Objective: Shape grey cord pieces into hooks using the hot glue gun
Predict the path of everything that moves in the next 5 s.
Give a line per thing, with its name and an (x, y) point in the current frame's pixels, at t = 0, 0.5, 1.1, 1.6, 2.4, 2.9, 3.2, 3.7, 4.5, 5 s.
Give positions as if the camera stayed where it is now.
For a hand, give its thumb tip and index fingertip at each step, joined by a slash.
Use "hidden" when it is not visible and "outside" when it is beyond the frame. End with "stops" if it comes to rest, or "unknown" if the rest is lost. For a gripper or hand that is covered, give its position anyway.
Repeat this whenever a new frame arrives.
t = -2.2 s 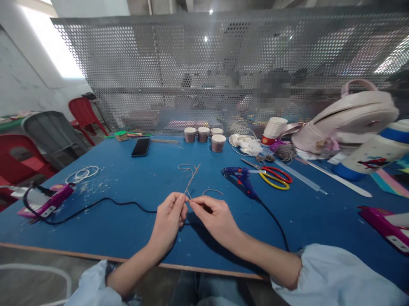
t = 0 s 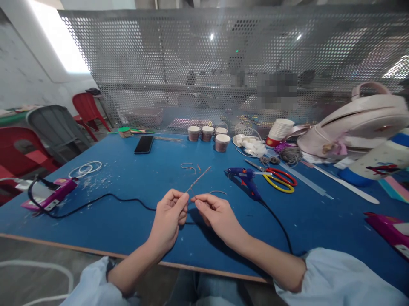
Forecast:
grey cord-wrapped wire piece: (194, 184) (190, 186) (193, 185) (193, 185) (200, 216) (200, 204) (199, 204) (201, 202) (208, 193) (210, 180)
left hand: (188, 193)/(185, 201) (189, 195)/(190, 204) (189, 194)/(184, 201) (187, 195)/(188, 202) (189, 222)/(187, 226) (195, 213)/(196, 206) (199, 209)/(197, 210) (190, 208)/(191, 207) (199, 202)/(200, 212) (204, 187)/(204, 196)
right hand: (196, 200)/(190, 202) (196, 200)/(196, 202) (193, 203)/(194, 208) (194, 206)/(196, 212) (214, 212)/(208, 212) (218, 208)/(218, 216) (215, 209)/(217, 217) (218, 204)/(219, 210) (245, 188)/(243, 188) (242, 180)/(241, 181)

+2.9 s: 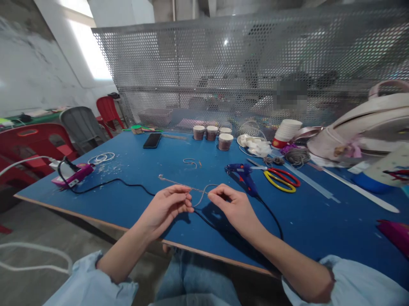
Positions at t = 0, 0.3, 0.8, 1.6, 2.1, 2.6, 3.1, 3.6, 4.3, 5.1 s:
grey cord-wrapped wire piece: (194, 189) (193, 189) (195, 188) (203, 181) (206, 171) (205, 164) (207, 170) stops
blue hot glue gun: (243, 176) (243, 176) (243, 176) (243, 176) (245, 170) (260, 170) (236, 187) stops
left hand: (188, 195)/(190, 190) (193, 192)/(191, 194) (185, 191)/(186, 191) (194, 188)/(194, 197) (200, 176)/(200, 184) (197, 171)/(200, 179) (200, 177)/(202, 187) stops
right hand: (209, 193)/(210, 201) (207, 194)/(209, 202) (210, 190)/(212, 197) (238, 178)/(237, 179) (241, 175)/(240, 177) (243, 177)/(243, 181) (227, 190)/(230, 195) (226, 194)/(228, 196) stops

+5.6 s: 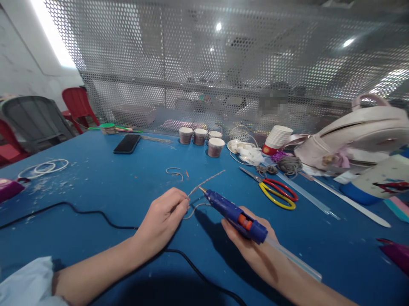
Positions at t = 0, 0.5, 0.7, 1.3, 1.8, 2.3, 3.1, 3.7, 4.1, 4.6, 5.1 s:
grey cord-wrapped wire piece: (196, 189) (197, 189) (197, 189) (190, 178) (192, 183) (197, 200) (198, 199) (198, 199) (197, 201) (197, 207) (200, 204)
blue hot glue gun: (237, 217) (232, 225) (233, 223) (241, 193) (251, 194) stops
left hand: (188, 199)/(190, 212) (187, 200)/(190, 212) (188, 199)/(191, 211) (180, 190)/(183, 202) (180, 194)/(185, 206) (182, 207)/(185, 222) (194, 218)/(187, 217) (189, 211)/(184, 213) (186, 211)/(183, 215) stops
right hand: (225, 219)/(227, 224) (218, 230)/(225, 237) (218, 230)/(224, 236) (235, 195)/(233, 197) (272, 216)/(270, 213) (226, 201)/(218, 197) (224, 204)/(220, 204) (226, 203)/(224, 209) (224, 202)/(225, 214) (221, 201)/(229, 223) (217, 208)/(220, 220)

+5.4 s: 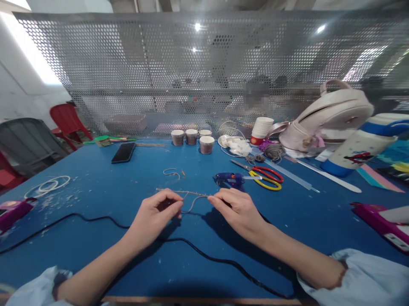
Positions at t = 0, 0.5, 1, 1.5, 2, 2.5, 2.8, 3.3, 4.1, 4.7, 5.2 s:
grey cord-wrapped wire piece: (196, 196) (194, 198) (193, 199) (193, 199) (192, 199) (193, 198) (190, 198) (180, 197) (198, 202) (193, 201) (194, 197)
left hand: (182, 203)/(182, 205) (180, 200)/(182, 205) (182, 204)/(183, 206) (181, 202)/(184, 205) (179, 203)/(181, 206) (183, 198)/(183, 199) (182, 194)/(183, 198) (184, 191)/(185, 193) (196, 203)/(196, 201) (185, 198)/(186, 196) (188, 204)/(194, 207)
right hand: (210, 196)/(215, 210) (210, 198)/(207, 202) (209, 201)/(212, 206) (208, 201)/(213, 212) (211, 199)/(215, 216) (211, 197)/(212, 217) (205, 197)/(208, 217) (188, 211)/(189, 228) (195, 212)/(197, 213) (206, 204)/(212, 205) (207, 202)/(212, 204)

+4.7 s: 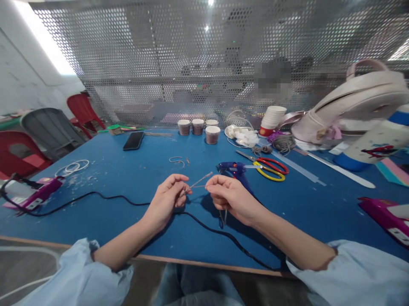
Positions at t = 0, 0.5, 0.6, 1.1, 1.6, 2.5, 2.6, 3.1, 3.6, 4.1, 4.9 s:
grey cord-wrapped wire piece: (195, 184) (196, 181) (196, 181) (197, 181) (187, 179) (192, 177) (190, 175) (193, 175) (196, 176) stops
blue hot glue gun: (235, 171) (235, 171) (235, 171) (235, 171) (235, 171) (235, 170) (233, 169) (228, 183) (228, 185) (230, 185) (228, 189)
left hand: (188, 182)/(189, 180) (190, 187)/(196, 190) (192, 187)/(196, 191) (193, 186)/(196, 185) (187, 182)/(189, 187) (193, 180)/(193, 184) (193, 178)/(193, 183) (194, 178)/(194, 184) (197, 180)/(197, 186) stops
right hand: (205, 187)/(211, 189) (207, 185)/(212, 188) (207, 186)/(211, 188) (208, 188)/(211, 191) (223, 198)/(226, 207) (233, 178)/(235, 180) (229, 176)/(228, 177) (220, 189)/(226, 194) stops

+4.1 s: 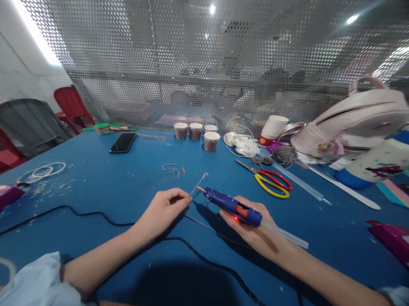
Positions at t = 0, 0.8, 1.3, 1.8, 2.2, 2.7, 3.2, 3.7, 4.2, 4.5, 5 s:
blue hot glue gun: (234, 207) (232, 212) (235, 209) (239, 206) (238, 208) (241, 206) (239, 206) (242, 205) (241, 207) (242, 195) (233, 197)
right hand: (223, 210)/(228, 217) (222, 214)/(228, 220) (224, 213)/(230, 220) (226, 210)/(232, 219) (226, 211)/(230, 218) (228, 208)/(235, 216) (226, 209)/(234, 218) (229, 208)/(237, 218) (229, 208)/(237, 217) (230, 199)/(233, 208) (248, 211)/(259, 216)

